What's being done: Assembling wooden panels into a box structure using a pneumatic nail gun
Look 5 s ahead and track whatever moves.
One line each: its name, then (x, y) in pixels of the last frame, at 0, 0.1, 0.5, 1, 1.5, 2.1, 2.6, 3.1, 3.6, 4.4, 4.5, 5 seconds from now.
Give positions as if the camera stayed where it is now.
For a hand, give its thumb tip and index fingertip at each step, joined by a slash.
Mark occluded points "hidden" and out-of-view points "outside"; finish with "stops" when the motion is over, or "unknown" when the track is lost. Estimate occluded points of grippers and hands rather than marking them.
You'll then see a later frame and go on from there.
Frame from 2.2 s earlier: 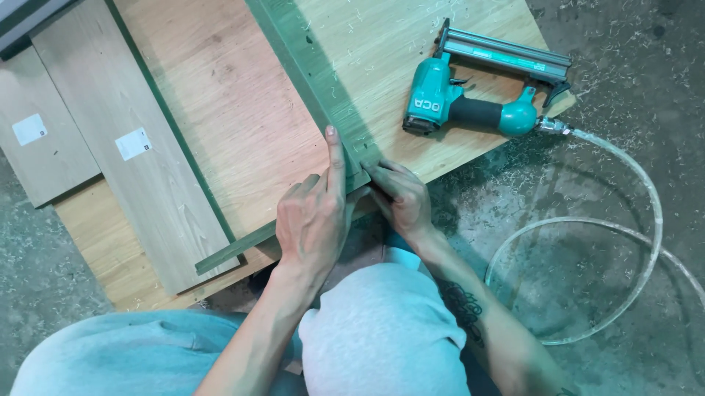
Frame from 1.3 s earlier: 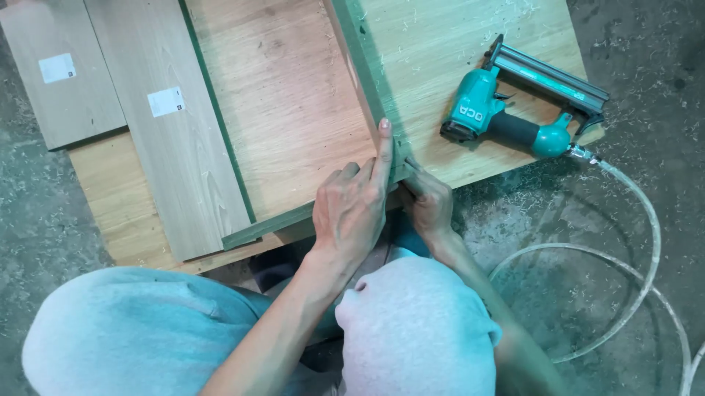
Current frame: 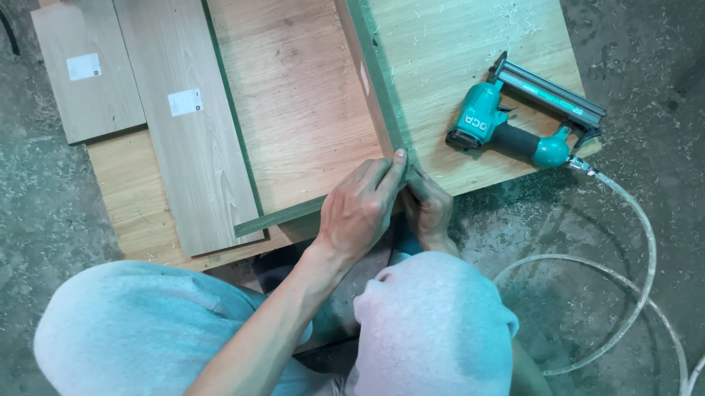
long wooden panel with dark edge: (373, 79) (374, 78) (375, 77) (373, 74) (354, 56) (366, 31) (376, 57) (384, 76) (383, 76) (382, 83) (384, 84) (404, 83)
short wooden panel with dark edge: (313, 206) (313, 205) (315, 205) (313, 199) (305, 208) (321, 217) (309, 226) (314, 226) (329, 225) (334, 227) stops
left hand: (400, 178)/(405, 151) (401, 177)/(408, 153) (399, 176)/(407, 157) (395, 170)/(404, 154) (394, 176)/(401, 165) (403, 196)/(405, 200) (401, 211)/(405, 201) (401, 200)/(403, 181) (403, 205)/(408, 189) (410, 204)/(413, 190) stops
right hand: (399, 184)/(400, 175) (399, 184)/(399, 175) (397, 185)/(396, 175) (397, 191)/(396, 179) (374, 110)/(410, 55) (390, 120)/(408, 119) (397, 125)/(407, 110) (401, 203)/(406, 180) (392, 201)/(406, 186) (392, 199)/(404, 194) (394, 199)/(406, 192) (403, 205)/(412, 180)

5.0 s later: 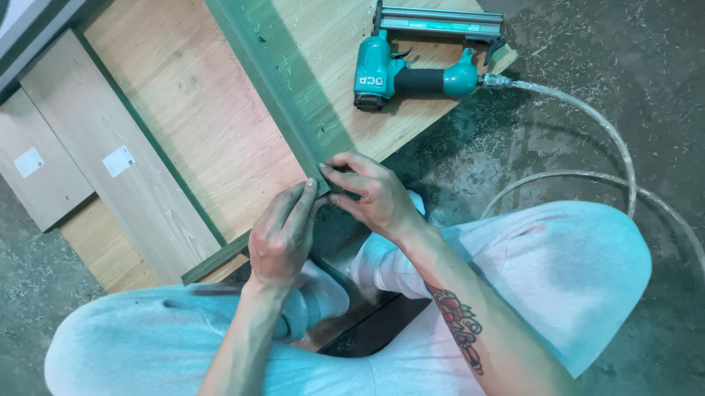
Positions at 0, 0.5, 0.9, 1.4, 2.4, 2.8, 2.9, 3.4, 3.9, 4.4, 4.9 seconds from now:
short wooden panel with dark edge: (247, 240) (248, 237) (248, 238) (247, 237) (245, 240) (245, 241) (245, 240) (244, 240) (235, 242) stops
left hand: (320, 197)/(314, 183) (316, 194)/(315, 179) (319, 195)/(316, 181) (321, 195)/(316, 182) (320, 196)/(315, 182) (320, 198)/(313, 182) (321, 198)/(313, 182) (319, 197)/(313, 183) (318, 198)/(307, 184) (312, 202)/(301, 190) (310, 200)/(292, 150)
right hand: (322, 197)/(319, 173) (332, 189)/(329, 178) (332, 189)/(331, 180) (330, 190)/(330, 178) (331, 188)/(331, 176) (329, 192)/(328, 177) (329, 191)/(327, 176) (326, 190)/(327, 187) (321, 190)/(319, 182) (322, 193)/(322, 178) (333, 189)/(328, 175)

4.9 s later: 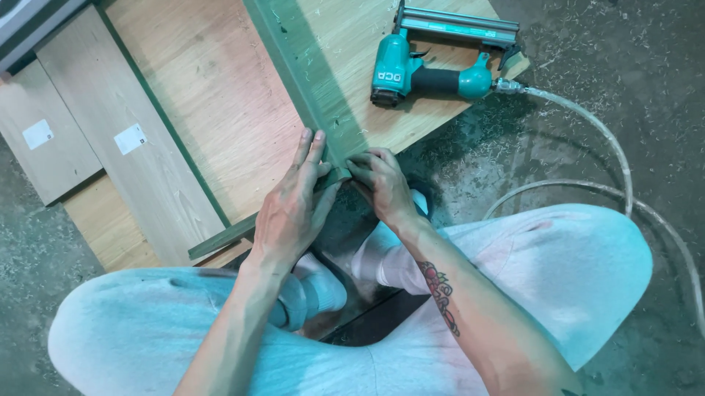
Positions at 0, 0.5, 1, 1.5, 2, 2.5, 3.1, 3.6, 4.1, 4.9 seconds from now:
long wooden panel with dark edge: (295, 84) (296, 84) (295, 85) (296, 85) (292, 85) (278, 70) (277, 65) (291, 75) stops
short wooden panel with dark edge: (256, 221) (256, 222) (256, 222) (256, 220) (254, 223) (247, 235) (247, 233) (255, 226) stops
left hand: (333, 185)/(322, 132) (335, 183)/(328, 168) (336, 182)/(326, 170) (335, 182)/(327, 169) (337, 182)/(319, 169) (332, 189)/(312, 149) (332, 187)/(320, 171) (325, 187)/(307, 159) (326, 185)/(312, 167) (329, 184)/(315, 164)
right hand: (348, 179)/(345, 165) (348, 178)/(347, 168) (350, 174)/(346, 166) (349, 178)/(347, 167) (357, 116)/(350, 104) (289, 85)/(294, 66) (287, 78)/(296, 55) stops

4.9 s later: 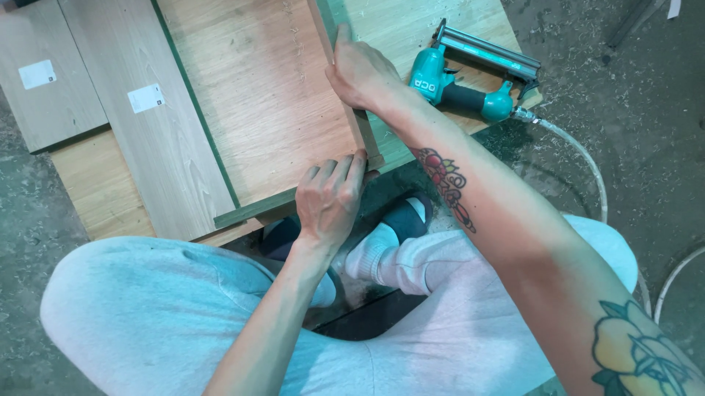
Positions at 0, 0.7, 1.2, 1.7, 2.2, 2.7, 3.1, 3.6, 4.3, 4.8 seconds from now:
long wooden panel with dark edge: (339, 66) (339, 67) (338, 69) (339, 68) (348, 70) (353, 60) (353, 66) stops
left hand: (369, 171)/(360, 148) (362, 168)/(357, 145) (367, 172)/(366, 134) (364, 169)/(367, 136) (360, 173)/(367, 140) stops
right hand: (337, 64)/(346, 42) (339, 63)/(347, 39) (338, 67)/(346, 41) (339, 67)/(347, 40) (433, 88)/(428, 69) (385, 165)/(385, 147) (381, 164)/(381, 150) (382, 164)/(380, 152) (382, 180)/(384, 155) (386, 174)/(385, 151)

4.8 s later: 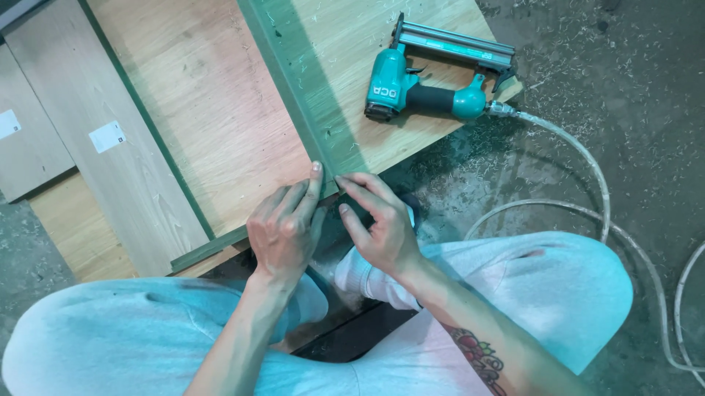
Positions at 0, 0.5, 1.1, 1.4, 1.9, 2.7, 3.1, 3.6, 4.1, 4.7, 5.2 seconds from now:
teal pneumatic nail gun: (432, 85) (424, 82) (421, 198) (428, 220) (422, 207) (434, 110) stops
long wooden panel with dark edge: (289, 90) (281, 95) (273, 100) (275, 103) (281, 95) (288, 86) (286, 87) stops
short wooden panel with dark edge: (246, 232) (234, 233) (230, 238) (229, 242) (221, 244) (227, 236) stops
left hand: (320, 200)/(322, 166) (311, 203)/(308, 168) (309, 204)/(304, 169) (316, 208)/(307, 170) (320, 199)/(311, 170) (321, 196)/(317, 154) (319, 196)/(316, 152) (321, 196)/(319, 152) (320, 194)/(318, 151) (322, 195)/(317, 153) (321, 191)/(315, 147)
right hand: (342, 201)/(338, 177) (419, 114)/(416, 69) (436, 227)/(401, 167) (433, 250)/(408, 192) (429, 240)/(398, 190) (384, 161)/(387, 110) (337, 201)/(334, 177) (339, 194)/(334, 179) (341, 194)/(335, 182) (332, 192)/(334, 179) (336, 186)/(337, 173)

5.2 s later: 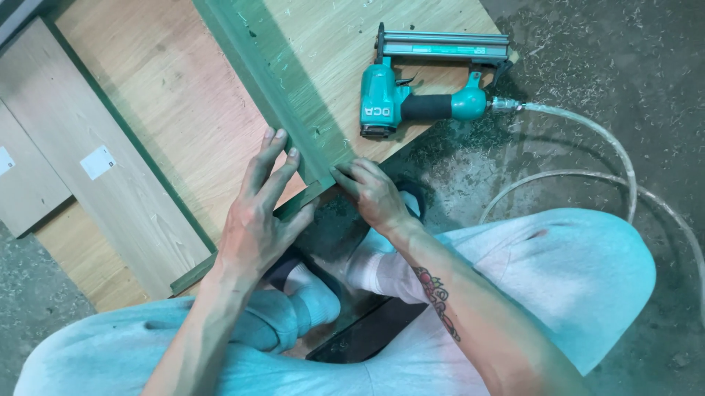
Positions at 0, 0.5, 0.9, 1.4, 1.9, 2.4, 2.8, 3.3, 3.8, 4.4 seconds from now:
left hand: (312, 194)/(299, 149) (313, 202)/(302, 155) (315, 199)/(304, 157) (314, 200)/(306, 159) (314, 200)/(307, 157) (315, 201)/(307, 160) (315, 199)/(308, 156) (318, 204)/(307, 161) stops
right hand: (332, 182)/(332, 168) (337, 185)/(334, 175) (339, 185)/(333, 173) (339, 184)/(332, 175) (338, 186)/(333, 173) (339, 199)/(337, 174) (324, 200)/(326, 184) (320, 203)/(325, 186) (314, 210)/(325, 191) (314, 206)/(326, 190)

